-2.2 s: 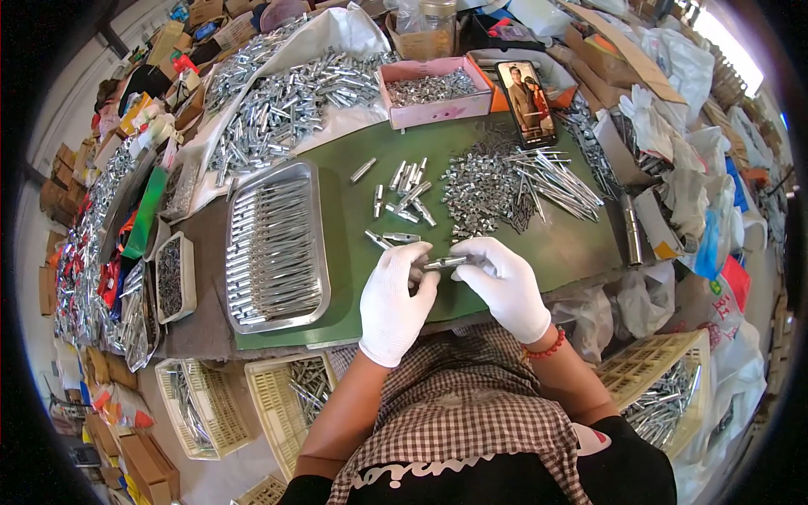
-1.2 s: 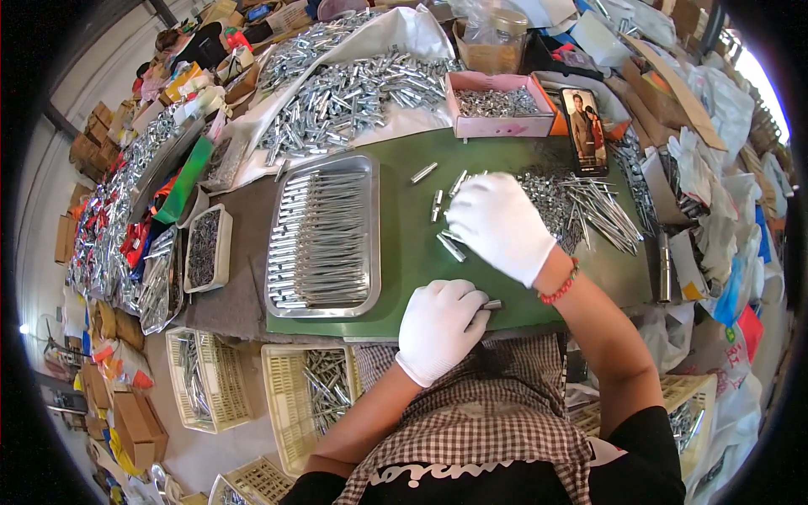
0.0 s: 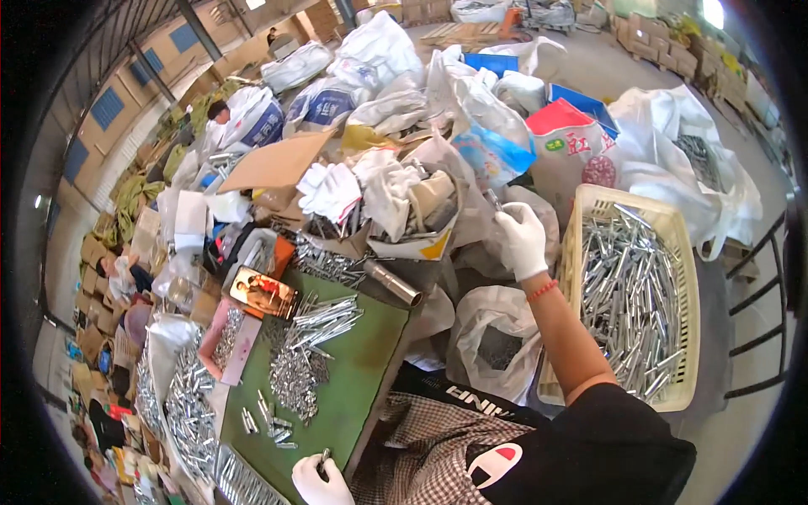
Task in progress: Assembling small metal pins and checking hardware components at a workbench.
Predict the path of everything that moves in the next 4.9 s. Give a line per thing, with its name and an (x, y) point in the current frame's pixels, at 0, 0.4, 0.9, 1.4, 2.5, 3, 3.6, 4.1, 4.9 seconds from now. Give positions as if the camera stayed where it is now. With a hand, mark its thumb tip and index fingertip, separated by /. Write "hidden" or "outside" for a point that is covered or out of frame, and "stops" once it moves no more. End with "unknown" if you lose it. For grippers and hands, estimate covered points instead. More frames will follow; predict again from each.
short chrome barrel: (323, 458) (325, 452) (331, 452) (332, 451) (348, 429) stops
long thin metal pin: hidden hidden hidden (337, 284) (360, 399) (360, 403) (359, 407) (354, 404) (354, 401)
left hand: (328, 460)/(320, 456) (327, 463)/(321, 462) (335, 459)/(325, 455) (338, 455)/(327, 450) (356, 435)/(341, 428) stops
right hand: (495, 214)/(496, 210) (460, 161)/(455, 157) (358, 283)/(355, 283) (353, 276)/(354, 275) (368, 396)/(353, 400) (368, 399)/(353, 403) (366, 402)/(352, 405) (350, 389)/(342, 392) (339, 379)/(328, 382)

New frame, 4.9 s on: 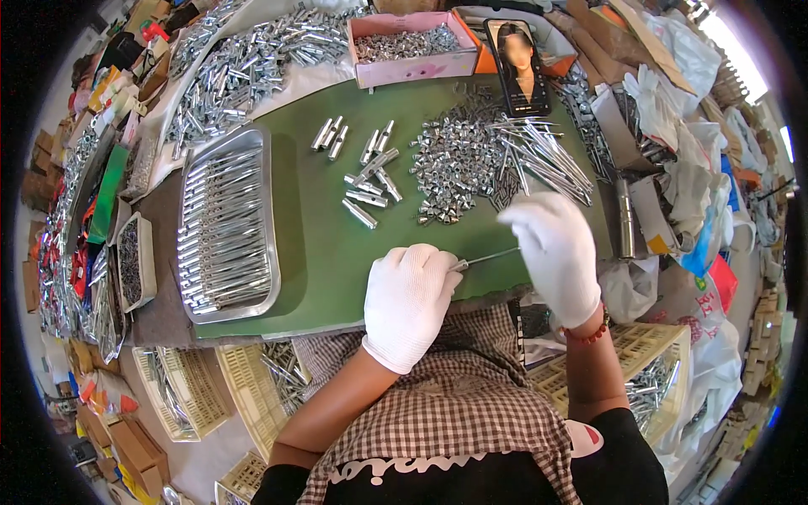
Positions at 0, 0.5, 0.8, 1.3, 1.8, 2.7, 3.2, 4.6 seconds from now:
short chrome barrel: (454, 266) (450, 269) (451, 267) (454, 265) (452, 262) (272, 221) (194, 203) hidden
long thin metal pin: (492, 255) (495, 251) (496, 249) (493, 246) (497, 242) (495, 251) (227, 191) hidden
thick steel cylinder tool: (625, 220) (625, 220) (625, 220) (620, 210) (486, 285) (630, 231) hidden (635, 220)
left hand: (452, 277)/(450, 267) (451, 277)/(442, 273) (446, 278)/(442, 274) (454, 275)/(450, 265) (451, 277)/(447, 265) (462, 273)/(454, 272) (207, 205)/(203, 198) (303, 139)/(306, 129)
right hand: (516, 226)/(507, 216) (469, 266)/(462, 253) (470, 279)/(460, 259) (611, 228)/(628, 198) (488, 310)/(499, 257) (580, 185)/(586, 183) (619, 176)/(619, 169) (557, 234)/(553, 220)

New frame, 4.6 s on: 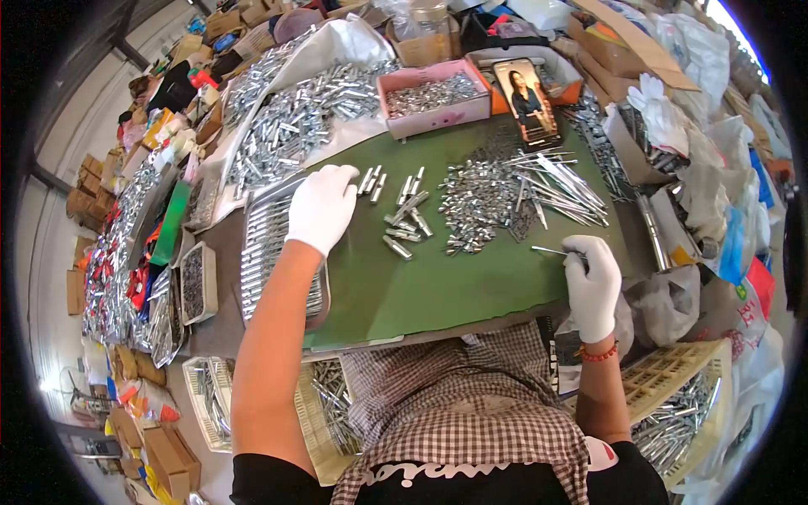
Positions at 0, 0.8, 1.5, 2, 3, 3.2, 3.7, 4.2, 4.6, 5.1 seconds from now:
short chrome barrel: (365, 181) (424, 235) (484, 293) stops
long thin metal pin: (555, 251) (528, 276) (519, 286) (518, 285) (516, 285) (518, 283) (521, 281) (524, 280) (527, 279) (525, 273)
thick steel cylinder tool: (651, 232) (651, 232) (651, 232) (651, 232) (651, 232) (651, 232) (651, 232) (651, 232) (649, 230) (513, 308)
left hand: (347, 187)/(349, 178) (472, 297)/(479, 283) (481, 303)/(479, 294) (480, 302)/(479, 291) (484, 303)/(482, 295) (484, 301)/(482, 291) (482, 305)/(479, 296) (480, 303)/(479, 293) (481, 302)/(481, 288) (482, 304)/(479, 296)
right hand: (575, 257)/(570, 244) (543, 276)/(538, 267) (529, 287)/(526, 282) (530, 285)/(527, 280) (509, 230)/(509, 229) (519, 251)/(512, 247) (499, 292)/(492, 282) (522, 298)/(515, 284) (643, 240)/(652, 205) (514, 332)/(523, 283)

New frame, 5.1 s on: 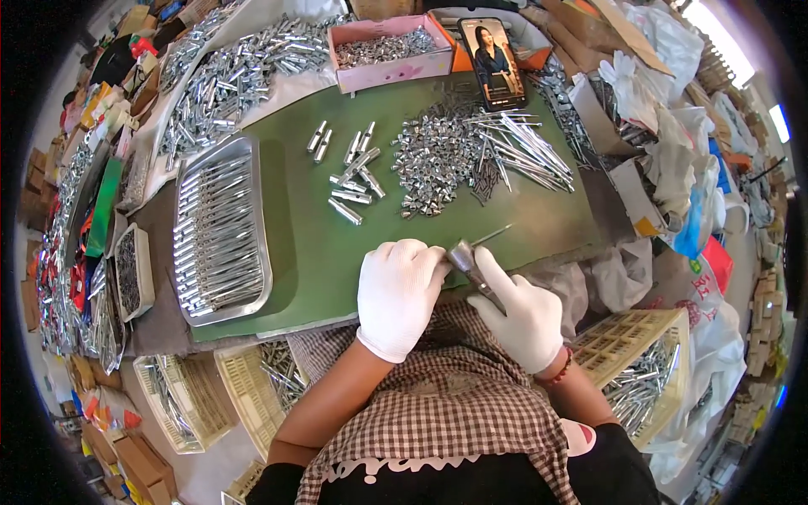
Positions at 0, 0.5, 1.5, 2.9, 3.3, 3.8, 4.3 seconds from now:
short chrome barrel: (443, 260) (411, 258) (334, 251) hidden hidden hidden hidden
short chrome barrel: (345, 211) (345, 211) (345, 211) (344, 213) (388, 254) (440, 253) (442, 254)
long thin metal pin: (487, 237) (490, 231) (375, 231) hidden hidden hidden hidden
long thin metal pin: hidden hidden hidden (495, 224) (509, 249) (482, 247) (473, 247)
thick steel cylinder tool: (478, 275) (482, 274) hidden (616, 209) stops
left hand: (441, 271)/(438, 263) (440, 268)/(436, 262) (344, 261)/(339, 242) (318, 228)/(334, 213) (374, 259)/(378, 252) (436, 267)/(436, 250) (437, 265)/(436, 253)
right hand: (477, 301)/(488, 249) (483, 301)/(491, 246) (543, 174)/(549, 172) (515, 250)/(502, 239) (512, 247)/(509, 236) (493, 248)/(489, 242) (484, 249)/(480, 244)

